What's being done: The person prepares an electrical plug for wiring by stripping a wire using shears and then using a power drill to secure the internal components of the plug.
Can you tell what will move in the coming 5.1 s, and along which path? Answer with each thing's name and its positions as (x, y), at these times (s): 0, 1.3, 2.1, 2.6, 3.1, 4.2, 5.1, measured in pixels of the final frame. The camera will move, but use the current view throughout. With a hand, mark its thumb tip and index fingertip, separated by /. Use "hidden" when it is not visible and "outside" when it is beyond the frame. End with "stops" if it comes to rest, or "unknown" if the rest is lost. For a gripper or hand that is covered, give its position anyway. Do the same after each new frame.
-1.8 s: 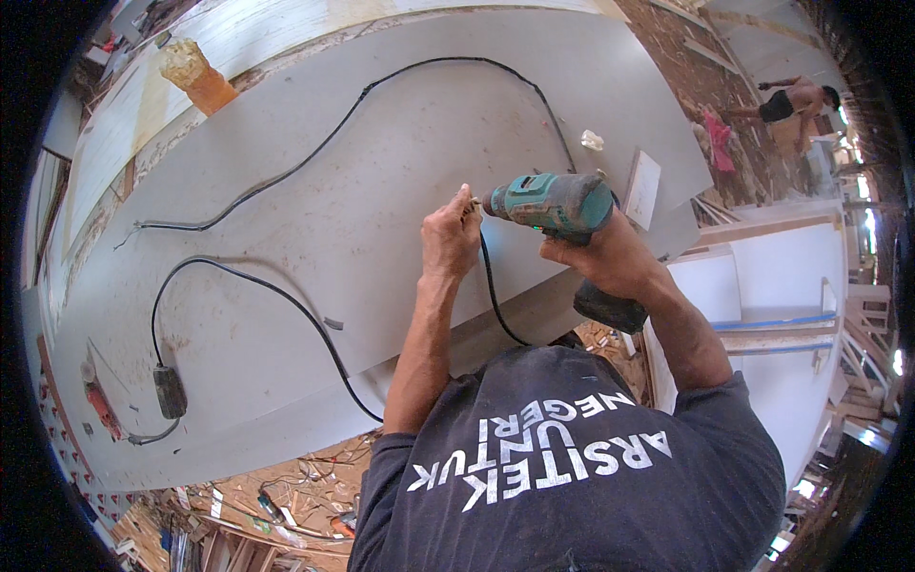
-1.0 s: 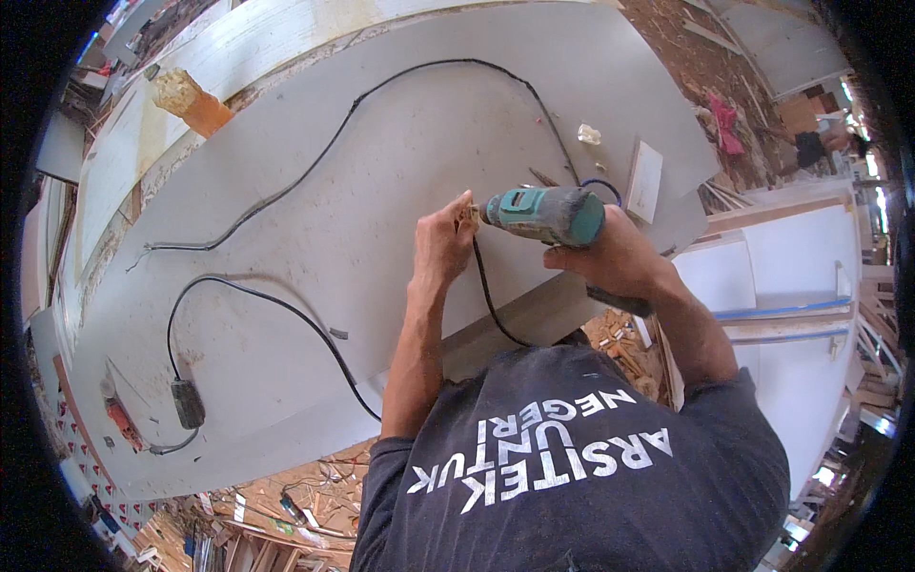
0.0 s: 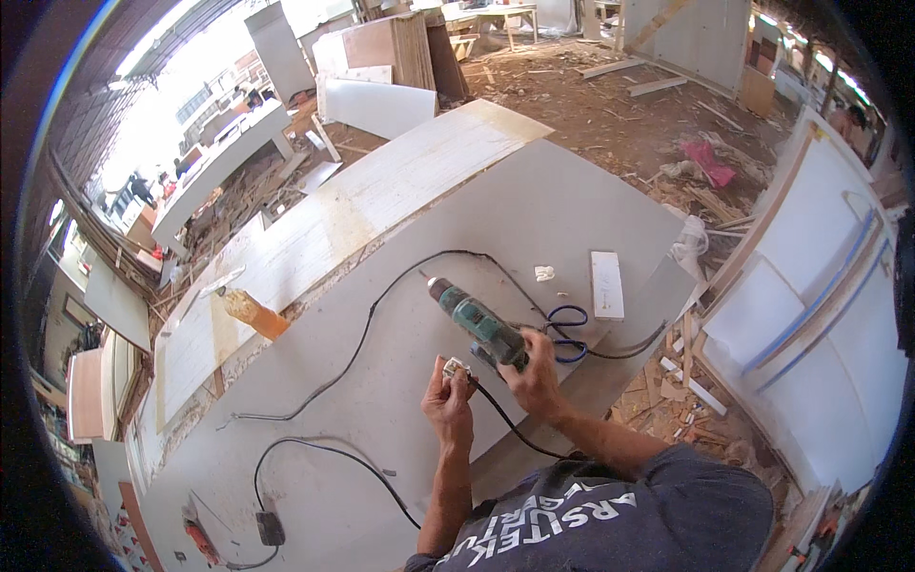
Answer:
teal cordless drill: (483, 326) (494, 316) (494, 316) (494, 316) (494, 316) (494, 316) (493, 309)
white electrical plug insert: (456, 370) (501, 394) (466, 395) (457, 402) (456, 404) (456, 406) (441, 428)
black power cable: (508, 422) (564, 437) (553, 441) (537, 450) (488, 451) (493, 472) (496, 466)
left hand: (459, 372)/(443, 355) (506, 409)/(486, 383) (479, 404)/(465, 398) (484, 422)/(466, 410) (463, 437)/(480, 425) (430, 435)/(440, 431) (423, 423)/(430, 410)
right hand: (503, 360)/(522, 338) (526, 384)/(520, 381) (508, 392)/(503, 386) (501, 415)/(499, 411) (481, 436)/(478, 434) (463, 414)/(450, 393) (484, 333)/(483, 322)

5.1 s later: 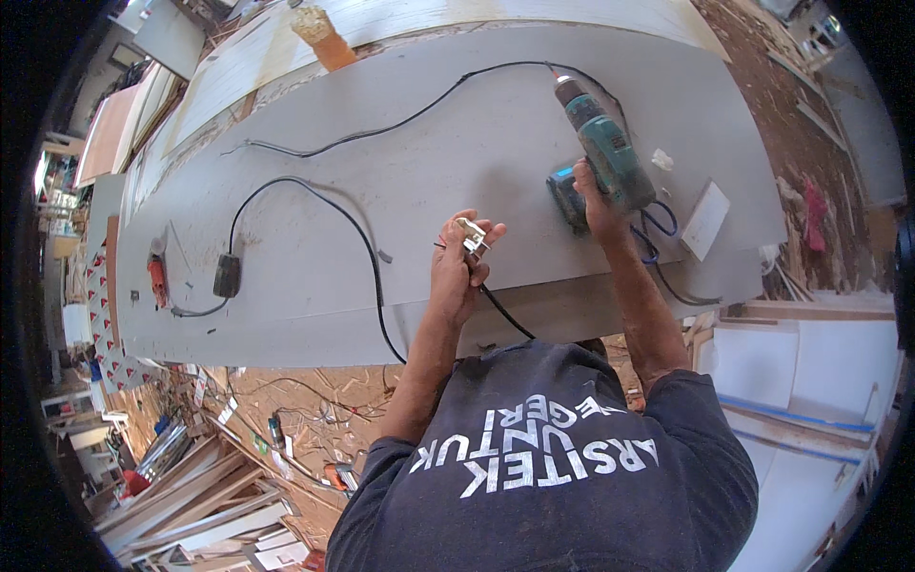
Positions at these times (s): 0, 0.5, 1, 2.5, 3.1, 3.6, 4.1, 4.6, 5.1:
teal cordless drill: (606, 150) (663, 200) (624, 278) (603, 273) (605, 271) (608, 273) (617, 278) (630, 241) (589, 196)
white electrical plug insert: (473, 236) (474, 231) (498, 229) (495, 233) (497, 233) (499, 233) (502, 232) (492, 224) (487, 211)
left hand: (457, 220)/(471, 210) (456, 224)/(473, 219) (476, 215)/(494, 209) (483, 212)/(502, 202) (488, 214)/(510, 204) (489, 214)/(509, 203) (490, 211)/(511, 201) (474, 204)/(499, 200) (478, 197)/(494, 193)
right hand: (577, 167)/(583, 156) (640, 225)/(631, 224) (602, 323)/(609, 308) (579, 321)/(593, 286) (581, 307)/(605, 261) (575, 313)/(586, 286) (580, 322)/(594, 289) (592, 273)/(610, 242) (564, 210)/(584, 185)

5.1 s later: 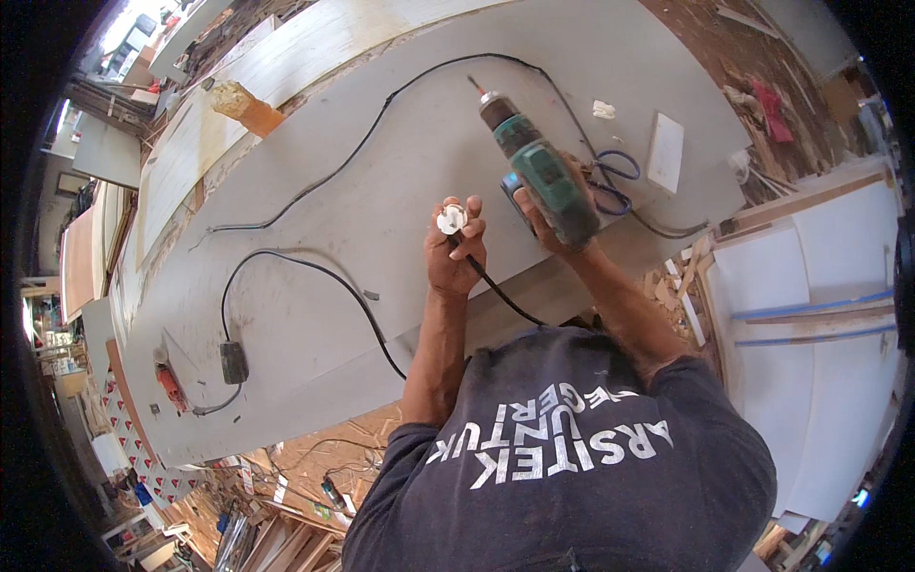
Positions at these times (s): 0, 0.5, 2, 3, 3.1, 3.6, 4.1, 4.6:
white electrical plug insert: (452, 219) (459, 223) (499, 242) (399, 269) (391, 275) (441, 233) hidden hidden
black power cable: (500, 293) (499, 300) (476, 338) (466, 353) (463, 358) (454, 357) (460, 343) (466, 332)
left hand: (439, 209)/(453, 199) (449, 215)/(460, 215) (421, 268)/(437, 263) (385, 295)/(386, 270) (379, 303)/(378, 278) (399, 326)/(370, 302) (415, 269)/(410, 260) (420, 250)/(419, 242)
right hand: (524, 192)/(535, 162) (550, 205)/(577, 168) (502, 246)/(490, 224) (403, 255)/(387, 270) (398, 265)/(381, 279) (447, 224)/(442, 213) (393, 255)/(380, 244) (444, 222)/(437, 218)

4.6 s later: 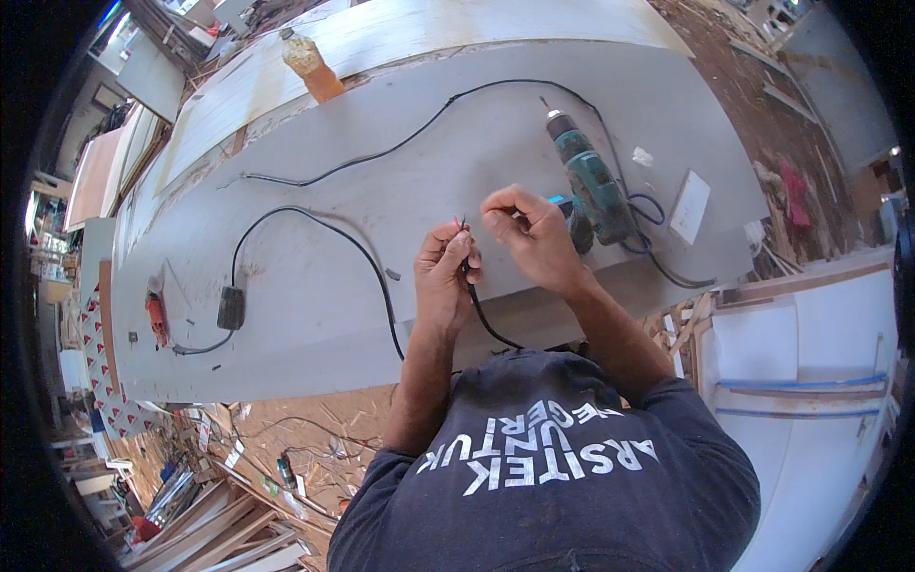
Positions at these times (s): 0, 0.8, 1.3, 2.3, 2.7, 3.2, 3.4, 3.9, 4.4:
black power cable: (485, 322) (507, 307) (534, 314) (530, 310) (510, 318) (493, 335) (489, 334) (499, 329) (508, 322)
blue-handled shears: (639, 217) (639, 217) (639, 217) (621, 209) (671, 222) (535, 304) (531, 307) (535, 301) (539, 310)
left hand: (461, 235)/(462, 228) (488, 219)/(496, 223) (505, 220)/(515, 222) (490, 238)/(509, 243) (499, 253)/(511, 252) (481, 275)/(494, 281) (480, 280)/(491, 289) (487, 283)/(497, 288) (493, 287)/(498, 293)
right hand: (491, 215)/(486, 210) (521, 240)/(525, 240) (529, 253)/(540, 269) (632, 224)/(633, 199) (657, 252)/(663, 207) (533, 350)/(530, 296) (526, 349)/(524, 302) (523, 349)/(526, 290) (551, 340)/(516, 320)

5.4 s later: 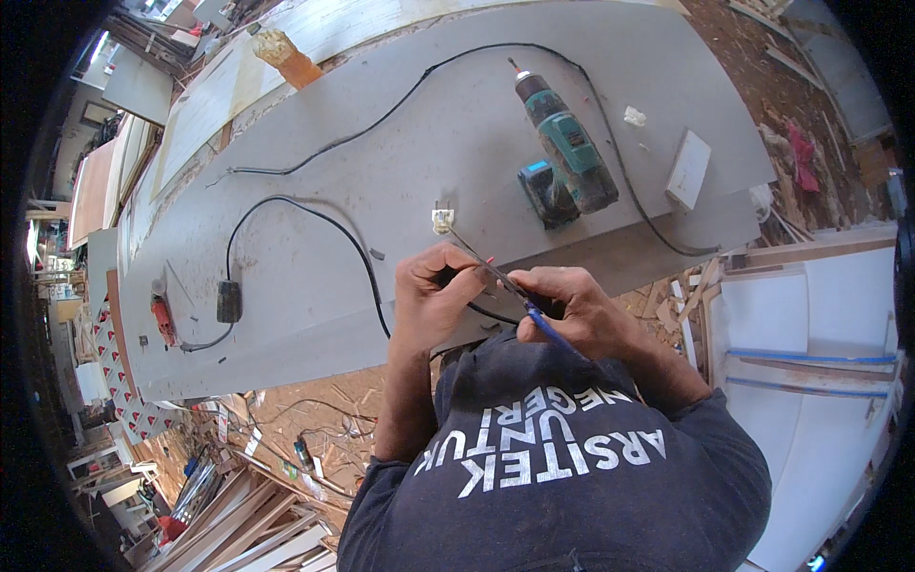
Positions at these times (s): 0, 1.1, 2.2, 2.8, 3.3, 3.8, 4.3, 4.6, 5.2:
white electrical plug insert: (443, 219) (443, 219) (443, 219) (442, 217) (442, 216) (467, 200) (473, 209) (474, 210) (476, 201)
black power cable: (488, 313) (475, 303) (482, 315) (470, 298) (513, 287) (514, 301) (521, 304) (520, 305) (512, 288)
blue-handled shears: (518, 293) (626, 181) stops
left hand: (479, 272)/(482, 272) (455, 236)/(468, 236) (490, 264)/(492, 261) (465, 222)/(471, 222) (449, 210)/(440, 193) (442, 192)/(457, 190) (458, 197)/(468, 197) (461, 198)/(471, 200) (478, 211)/(475, 181)
right hand: (515, 335)/(504, 287) (610, 175)/(610, 152) (500, 236)/(498, 231) (467, 249)/(469, 217) (508, 217)/(503, 214) (482, 210)/(491, 210) (487, 210)/(495, 211) (487, 210)/(496, 212) (487, 229)/(498, 214)

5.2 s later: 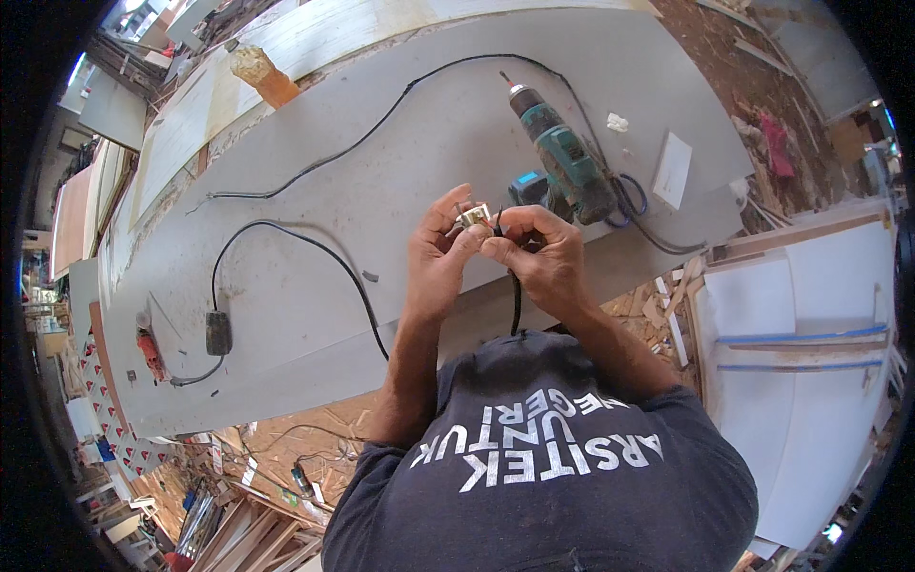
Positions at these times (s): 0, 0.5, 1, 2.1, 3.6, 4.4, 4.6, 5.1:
teal cordless drill: (563, 154) (563, 154) (557, 158) (589, 220) (575, 242) (577, 246) (616, 226) (593, 231)
white electrical plug insert: (473, 217) (478, 214) (455, 202) (433, 198) (447, 209) (455, 208) (433, 197) (397, 222)
black power cable: (516, 303) (504, 299) (480, 280) (467, 273) (460, 280) (460, 282) (453, 277) (440, 279)
left hand: (476, 227)/(470, 197) (484, 220)/(482, 199) (458, 207)/(454, 189) (443, 201)/(435, 183) (457, 213)/(450, 190) (456, 214)/(454, 191) (438, 202)/(436, 186) (383, 222)/(377, 209)
right hand: (487, 245)/(498, 229) (490, 250)/(504, 229) (550, 203)/(567, 178) (595, 275)/(594, 241) (591, 292)/(587, 228) (591, 297)/(595, 219) (610, 291)/(615, 241) (582, 285)/(588, 251)

